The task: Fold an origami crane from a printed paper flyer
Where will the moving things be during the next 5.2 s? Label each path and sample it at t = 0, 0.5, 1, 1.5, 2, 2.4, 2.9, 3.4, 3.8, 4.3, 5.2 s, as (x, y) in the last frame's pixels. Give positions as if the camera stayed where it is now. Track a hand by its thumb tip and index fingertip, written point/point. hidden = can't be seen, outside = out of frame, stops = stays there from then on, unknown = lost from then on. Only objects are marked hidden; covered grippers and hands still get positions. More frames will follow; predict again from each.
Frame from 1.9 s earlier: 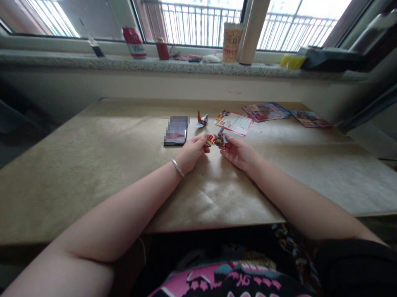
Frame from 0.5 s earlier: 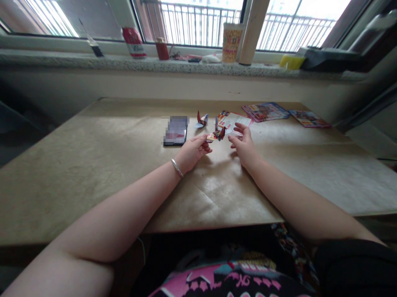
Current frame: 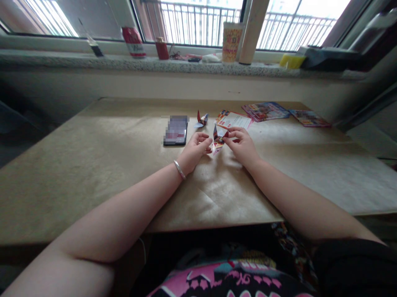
colorful origami crane: (219, 139) (217, 146) (217, 145) (217, 149) (219, 143) (218, 144) (220, 143) (220, 143) (218, 145) (216, 146) (220, 143)
left hand: (214, 139)/(209, 139) (214, 144)/(212, 143) (216, 145)/(213, 139) (217, 146)/(214, 148) (221, 146)/(214, 146) (218, 142)/(215, 147) (217, 140)/(214, 144) (217, 139)/(215, 145) (214, 144)/(219, 133) (212, 142)/(211, 141) (219, 141)/(214, 153)
right hand: (222, 138)/(225, 140) (219, 142)/(221, 145) (219, 141)/(222, 145) (225, 132)/(222, 138) (220, 136)/(226, 142) (220, 138)/(219, 140) (222, 138)/(219, 138) (221, 138)/(219, 138) (217, 139)/(217, 141) (216, 139)/(217, 143) (220, 138)/(219, 139)

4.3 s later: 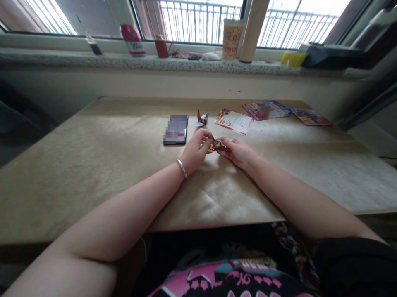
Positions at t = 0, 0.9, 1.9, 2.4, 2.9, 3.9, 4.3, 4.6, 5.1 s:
colorful origami crane: (217, 145) (221, 142) (222, 141) (220, 139) (217, 132) (215, 131) (209, 125) (203, 121) (205, 121)
left hand: (213, 141)/(211, 140) (220, 140)/(214, 153) (218, 140)/(216, 147) (215, 137)/(215, 144) (209, 130)/(208, 139) (206, 150)/(203, 149) stops
right hand: (217, 138)/(217, 142) (221, 137)/(220, 138) (225, 136)/(219, 138) (229, 133)/(222, 136) (231, 125)/(228, 132) (219, 131)/(222, 132) (212, 123)/(213, 124) (208, 120)/(209, 121) (211, 125)/(214, 116)

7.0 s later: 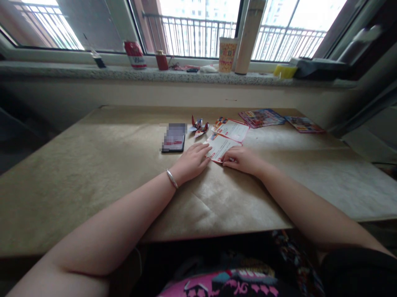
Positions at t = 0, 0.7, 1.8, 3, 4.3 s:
square printed paper flyer: (222, 148) (217, 157) (218, 166) (217, 168) (216, 164)
left hand: (210, 159)/(211, 150) (207, 163)/(208, 153) (211, 162)/(216, 155) (213, 168)/(216, 151) (209, 159)/(210, 149)
right hand: (223, 165)/(225, 165) (228, 172)/(220, 161) (228, 168)/(230, 166) (223, 164)/(224, 161) (219, 157)/(220, 155)

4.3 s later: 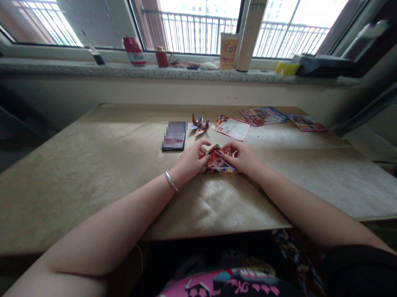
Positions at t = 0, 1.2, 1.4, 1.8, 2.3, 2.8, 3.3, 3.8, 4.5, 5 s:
square printed paper flyer: (217, 162) (217, 161) (217, 161) (217, 161) (218, 161) (218, 160) (221, 157) (219, 153) stops
left hand: (210, 157)/(211, 147) (210, 153)/(212, 148) (210, 152)/(212, 149) (210, 152)/(211, 150) (208, 152)/(209, 148) (209, 154)/(209, 150) (216, 163)/(217, 155) (213, 164)/(217, 156) (212, 168)/(217, 161) (210, 168)/(217, 162)
right hand: (220, 155)/(222, 153) (221, 155)/(218, 152) (221, 155)/(218, 152) (221, 154)/(218, 153) (216, 148)/(216, 150) (214, 150)/(214, 152) (216, 148)/(216, 149) (216, 144)/(217, 146) stops

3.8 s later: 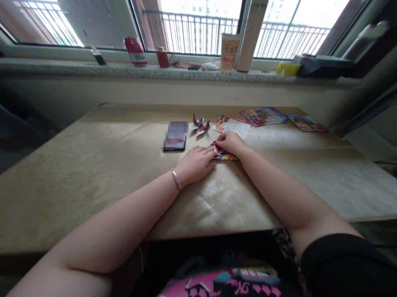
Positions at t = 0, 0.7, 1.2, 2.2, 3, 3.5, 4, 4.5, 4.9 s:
left hand: (214, 164)/(218, 156) (213, 168)/(218, 161) (211, 168)/(218, 162) (209, 168)/(216, 164) (209, 168)/(216, 163) (210, 168)/(217, 163) (210, 168)/(216, 163) (215, 168)/(221, 157) (215, 168)/(221, 157)
right hand: (217, 144)/(217, 146) (217, 144)/(217, 146) (217, 144)/(217, 146) (217, 160)/(219, 154) (225, 162)/(231, 157) (239, 162)/(244, 159) (246, 161)/(244, 159) (227, 152)/(224, 153) (221, 155)/(220, 153)

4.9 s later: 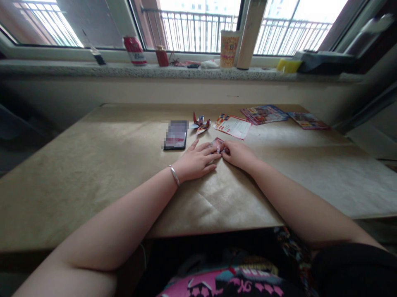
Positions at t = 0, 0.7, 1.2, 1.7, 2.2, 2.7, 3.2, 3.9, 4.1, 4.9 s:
left hand: (216, 167)/(222, 156) (218, 166)/(221, 155) (212, 156)/(211, 155) (207, 157)/(209, 154) (205, 159)/(209, 152) (205, 158)/(200, 156) (210, 154)/(209, 153) (212, 156)/(207, 158) (211, 153)/(207, 156) (214, 152)/(211, 155)

